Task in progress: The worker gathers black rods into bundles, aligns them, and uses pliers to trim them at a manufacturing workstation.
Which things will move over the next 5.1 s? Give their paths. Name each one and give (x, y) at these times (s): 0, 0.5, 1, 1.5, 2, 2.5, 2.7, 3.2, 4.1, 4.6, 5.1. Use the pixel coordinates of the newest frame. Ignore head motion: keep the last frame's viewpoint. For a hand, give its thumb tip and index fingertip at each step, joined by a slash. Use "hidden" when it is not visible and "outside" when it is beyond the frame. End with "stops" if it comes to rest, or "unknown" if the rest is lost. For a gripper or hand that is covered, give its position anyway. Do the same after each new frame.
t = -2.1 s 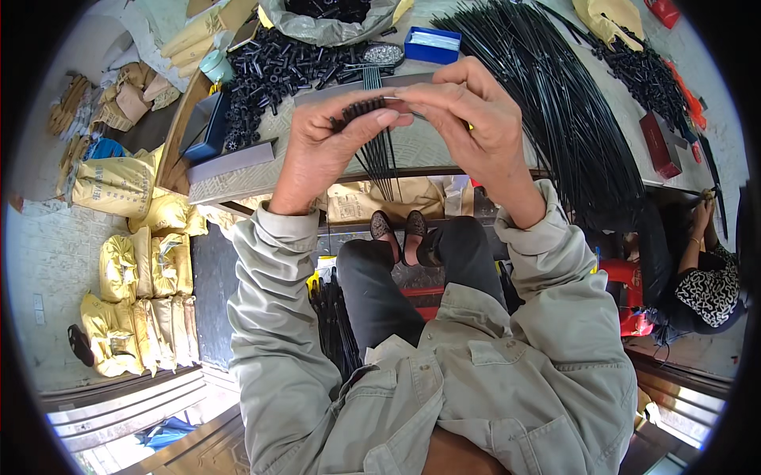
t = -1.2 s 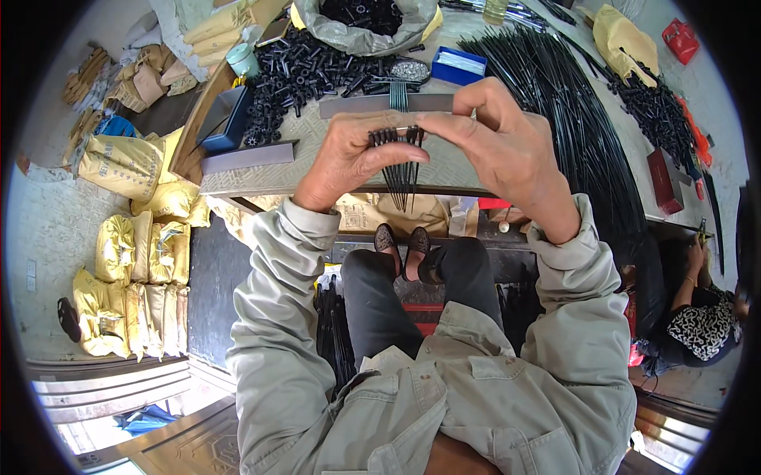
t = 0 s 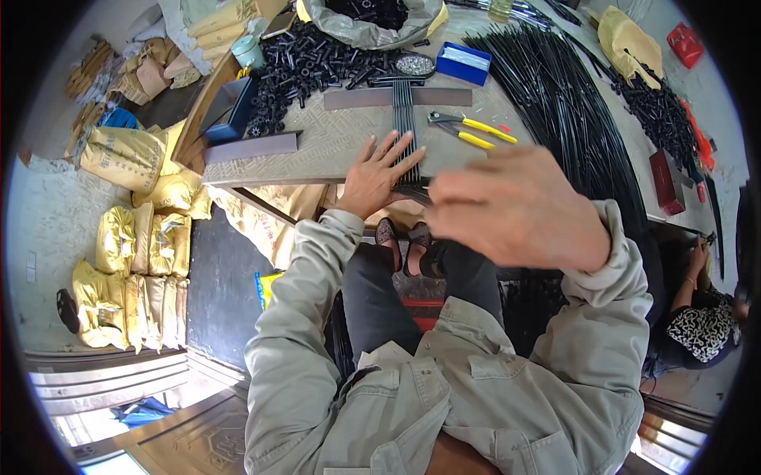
bundle of black umbrella ribs: (405, 142) (412, 223) (401, 236) (424, 274) (424, 296) (419, 290) (422, 288) (419, 292) (446, 337) (453, 345) (454, 348)
long black plastic runner sleeve: hidden hidden hidden hidden hidden hidden (382, 36) (414, 82) (478, 207) (466, 216) (462, 221)
short black plastic notch cap: hidden hidden hidden hidden hidden hidden hidden (339, 71) (452, 235) (449, 247) (449, 253)
left hand: (408, 193)/(418, 154) (382, 213)/(363, 184) (416, 294)/(418, 284) (425, 276)/(437, 268) (419, 253)/(434, 257) (426, 238)/(432, 245) (425, 233)/(432, 240) (424, 238)/(429, 245) (436, 261)/(443, 263) (453, 282)/(444, 257) (452, 286)/(443, 261)
right hand: (461, 228)/(455, 220) (557, 344)/(562, 323) (413, 332)/(407, 328) (424, 327)/(419, 322) (416, 125)/(399, 122) (410, 60)/(412, 54) (384, 33)/(384, 32) (340, 72)/(337, 67) (449, 217)/(444, 216) (439, 231)/(448, 232) (432, 239)/(457, 237)

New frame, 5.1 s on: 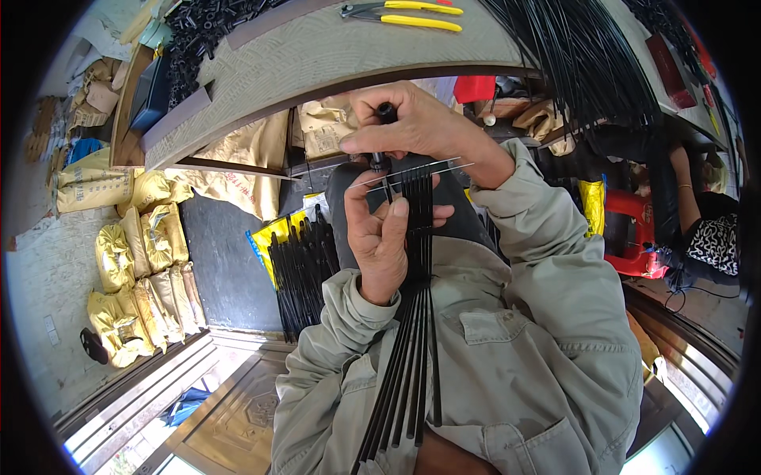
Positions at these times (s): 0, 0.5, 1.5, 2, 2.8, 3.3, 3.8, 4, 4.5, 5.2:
bundle of black umbrella ribs: (417, 285) (413, 277) (404, 276) (405, 275) (405, 276) (408, 284) (399, 282) (398, 285) (390, 289) (393, 289)
long black plastic runner sleeve: (386, 114) (384, 113) (449, 164) (443, 168) (414, 204) (406, 220) (436, 190) (414, 118) (360, 138) (352, 146)
short black plastic notch cap: (379, 160) (379, 159) (343, 162) (350, 161) (336, 173) (334, 176) (357, 175) (386, 168) hidden hidden
left hand: (398, 202)/(382, 172) (394, 188)/(382, 170) (362, 194)/(340, 174) (370, 194)/(347, 173) (343, 201)/(337, 180) (337, 204)/(339, 181) (352, 202)/(352, 176) (378, 194)/(380, 169) (376, 202)/(372, 181) (371, 197)/(365, 169)
right hand: (348, 148)/(387, 136) (345, 146)/(391, 134) (409, 151)/(394, 152) (401, 170)/(399, 148) (368, 206)/(369, 193) (367, 207)/(371, 198) (440, 139)/(423, 142) (421, 68)/(390, 77) (349, 171)/(321, 122) (359, 168)/(313, 116)

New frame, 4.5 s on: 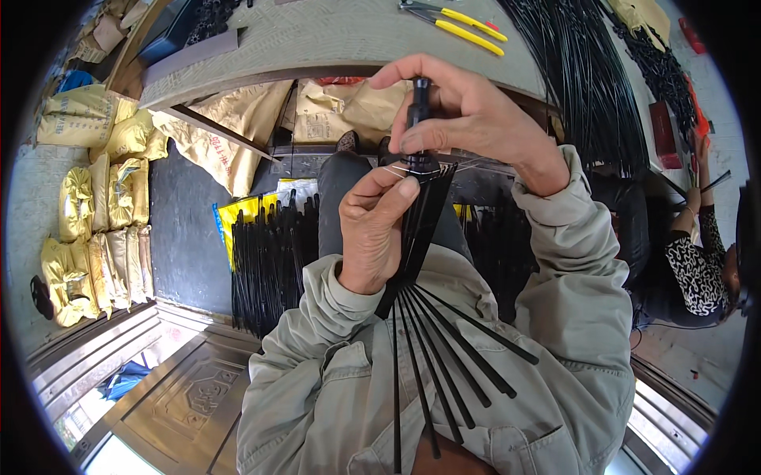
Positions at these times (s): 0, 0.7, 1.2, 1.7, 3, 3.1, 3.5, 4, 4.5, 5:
bundle of black umbrella ribs: (404, 275) (406, 277) (407, 278) (416, 272) (364, 188) (331, 179) (265, 205) (267, 218) (263, 215) (266, 221)
long black plastic runner sleeve: (420, 119) (405, 124) (403, 127) (355, 132) (371, 126) (356, 136) (262, 170) (255, 181) (254, 179) (260, 192)
left hand: (409, 186)/(407, 165) (404, 180)/(400, 153) (400, 187)/(395, 158) (361, 184)/(368, 157) (383, 200)/(362, 144) (379, 190)/(346, 142) (291, 203)/(281, 177) (291, 206)/(283, 176) (273, 205)/(278, 186) (277, 216)/(292, 191)
right hand: (404, 145)/(381, 92) (408, 147)/(373, 84) (406, 158)/(381, 75) (392, 187)/(406, 144) (383, 196)/(386, 185) (373, 193)/(378, 179) (317, 208)/(319, 194) (304, 208)/(307, 201) (308, 212)/(313, 200) (313, 224)/(323, 209)

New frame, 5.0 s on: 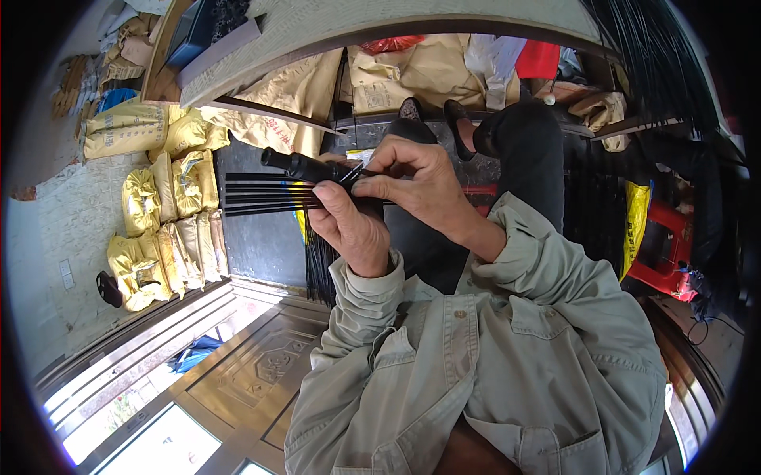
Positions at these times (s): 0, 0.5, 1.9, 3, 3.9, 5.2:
bundle of black umbrella ribs: (307, 195) (304, 220) (379, 191) (407, 208) (418, 253) (353, 228)
yellow-handled pliers: hidden hidden (534, 43) (501, 192) (504, 232) (458, 174)
long black plastic runner sleeve: (297, 166) (296, 194) (400, 168) (426, 190) (443, 233) (358, 215)
left hand: (315, 188)/(332, 161) (315, 207)/(344, 177) (438, 175)/(428, 165) (447, 210)/(434, 183) (474, 272)/(479, 200) (433, 216)/(381, 136)
right hand: (358, 193)/(368, 177) (360, 212)/(375, 194) (518, 93)/(512, 88) (555, 166)/(548, 152) (563, 234)/(549, 195) (494, 177)/(482, 159)

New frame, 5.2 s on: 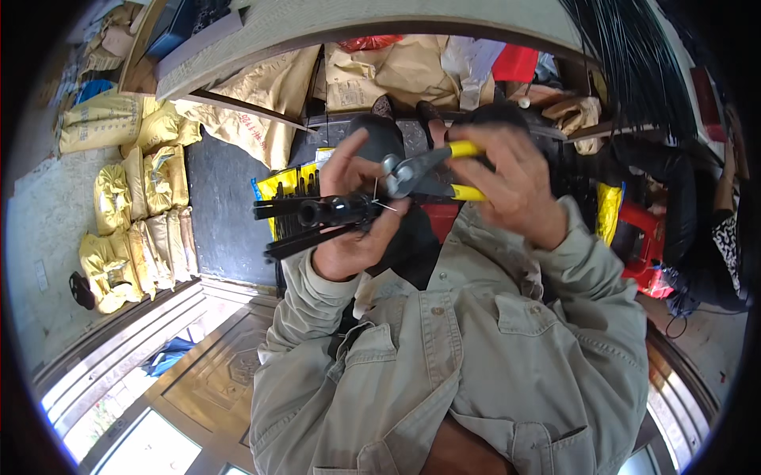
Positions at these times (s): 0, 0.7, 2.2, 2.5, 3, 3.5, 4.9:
bundle of black umbrella ribs: (327, 226) (322, 216) (323, 225) (316, 227) (308, 217) (301, 215) (312, 204)
yellow-handled pliers: (434, 173) (460, 171) (417, 129) (394, 119) (443, 159) (429, 191) (435, 180)
long black plastic runner sleeve: (333, 213) (317, 204) (335, 218) (324, 217) (314, 205) (315, 201) (331, 181)
left hand: (408, 215)/(358, 134) (396, 197)/(344, 123) (390, 208)/(357, 127) (390, 198)/(334, 123) (391, 198)/(348, 123) (394, 213)/(368, 133) (393, 209)/(387, 162)
right hand: (468, 177)/(457, 159) (442, 208)/(443, 163) (413, 196)/(412, 188) (401, 188)/(393, 169) (446, 162)/(434, 143) (456, 199)/(448, 184) (495, 185)/(468, 157)

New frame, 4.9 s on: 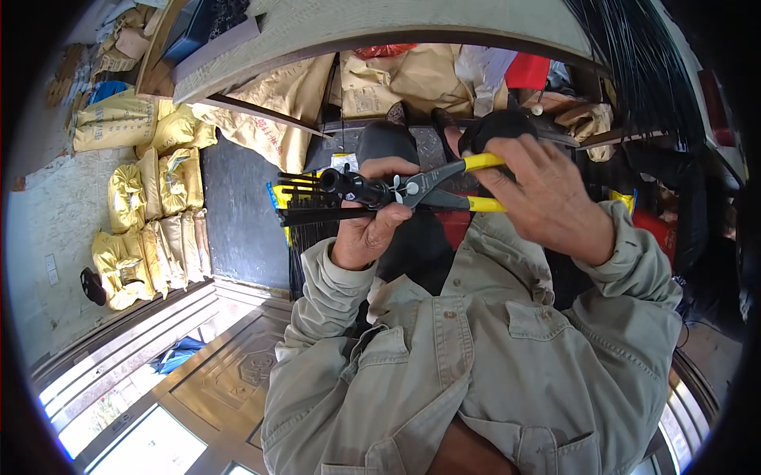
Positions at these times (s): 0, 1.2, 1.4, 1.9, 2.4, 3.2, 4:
bundle of black umbrella ribs: (333, 208) (323, 187) (322, 185) (326, 156) (321, 148) (313, 149) (299, 146)
yellow-handled pliers: (452, 186) (446, 173) (444, 169) (431, 41) outside outside outside
long black plastic runner sleeve: (352, 186) (331, 151) (329, 152) (306, 134) (327, 132) (320, 131) (302, 125)
left hand: (412, 214)/(406, 169) (322, 187)/(385, 160) (322, 190)/(383, 160) (303, 143)/(342, 118) (316, 133)/(361, 119) (308, 138)/(355, 122) (293, 132)/(340, 115)
right hand: (510, 193)/(485, 165) (473, 198)/(473, 179) (471, 201)/(471, 176) (430, 78)/(440, 62) outside outside outside

